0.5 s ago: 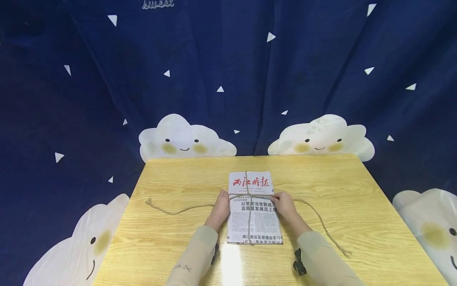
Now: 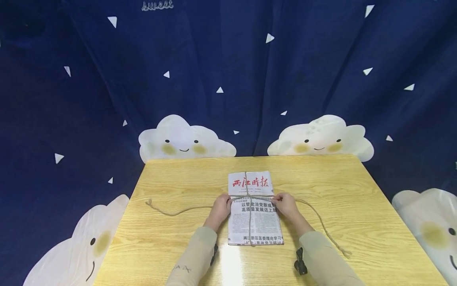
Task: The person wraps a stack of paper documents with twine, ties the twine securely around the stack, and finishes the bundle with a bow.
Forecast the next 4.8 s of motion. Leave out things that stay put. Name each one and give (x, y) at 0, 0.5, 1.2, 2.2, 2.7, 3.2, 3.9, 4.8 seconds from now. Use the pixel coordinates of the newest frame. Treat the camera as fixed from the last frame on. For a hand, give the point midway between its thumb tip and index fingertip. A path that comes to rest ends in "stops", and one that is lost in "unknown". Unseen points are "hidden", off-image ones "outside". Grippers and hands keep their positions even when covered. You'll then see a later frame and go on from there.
right hand: (275, 202) (276, 202) (274, 204) (287, 196) (310, 198) (321, 195) (288, 178) (271, 191)

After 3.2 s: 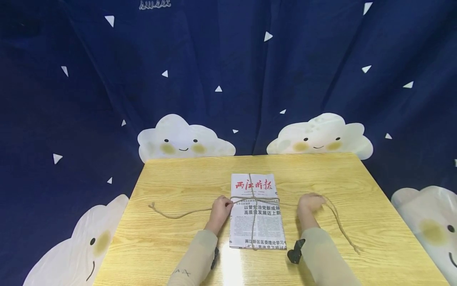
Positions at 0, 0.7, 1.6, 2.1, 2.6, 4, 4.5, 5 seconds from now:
left hand: (235, 204) (235, 204) (235, 204) (235, 203) (233, 196) (208, 205) (165, 212) (172, 212)
right hand: (320, 194) (287, 177) (271, 190) (281, 188) (278, 199) (276, 194) stops

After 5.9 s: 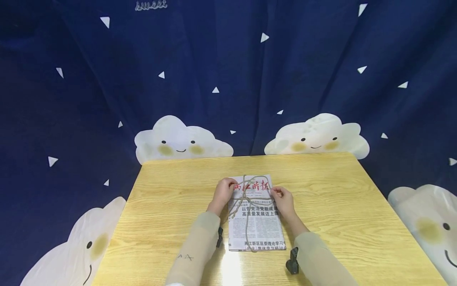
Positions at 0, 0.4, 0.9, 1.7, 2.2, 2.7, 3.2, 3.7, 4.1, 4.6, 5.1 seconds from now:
left hand: (238, 184) (249, 190) (250, 189) (228, 201) (234, 193) (231, 192) (237, 190) (240, 187) (233, 188) (236, 206) (231, 204)
right hand: (273, 190) (271, 194) (268, 201) (268, 198) (270, 194) (273, 194) (265, 202) (262, 207) (271, 197) (270, 192) (274, 194)

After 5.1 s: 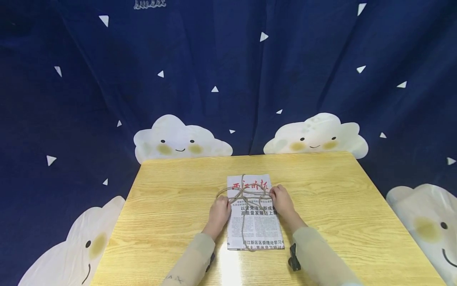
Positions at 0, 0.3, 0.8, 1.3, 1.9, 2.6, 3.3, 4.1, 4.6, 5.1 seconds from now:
left hand: (230, 203) (221, 201) (204, 198) (192, 202) (200, 199) (235, 199) (220, 198) (203, 202) (219, 197) (247, 199)
right hand: (273, 194) (281, 192) (300, 192) (313, 200) (300, 197) (266, 201) (287, 196) (295, 203) (282, 197) (267, 202)

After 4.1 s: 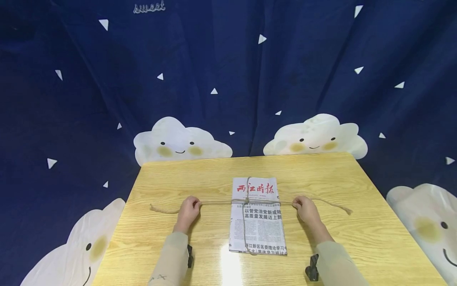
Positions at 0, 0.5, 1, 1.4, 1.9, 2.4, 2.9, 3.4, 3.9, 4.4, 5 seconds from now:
left hand: (203, 203) (219, 199) (247, 200) (240, 205) (235, 202) (232, 202) (232, 202) (231, 203) (226, 202) (231, 204) (230, 202)
right hand: (295, 204) (282, 198) (267, 203) (272, 205) (277, 208) (278, 206) (278, 206) (277, 205) (268, 205) (267, 201) (274, 205)

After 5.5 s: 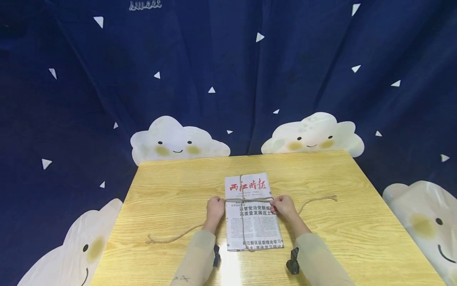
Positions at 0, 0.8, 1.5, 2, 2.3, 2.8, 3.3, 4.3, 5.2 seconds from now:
left hand: (225, 202) (224, 202) (216, 192) (231, 188) (233, 188) (238, 189) (238, 191) (240, 194) (241, 196)
right hand: (273, 203) (273, 204) (269, 207) (269, 207) (269, 207) (269, 207) (269, 207) (273, 206) (297, 198)

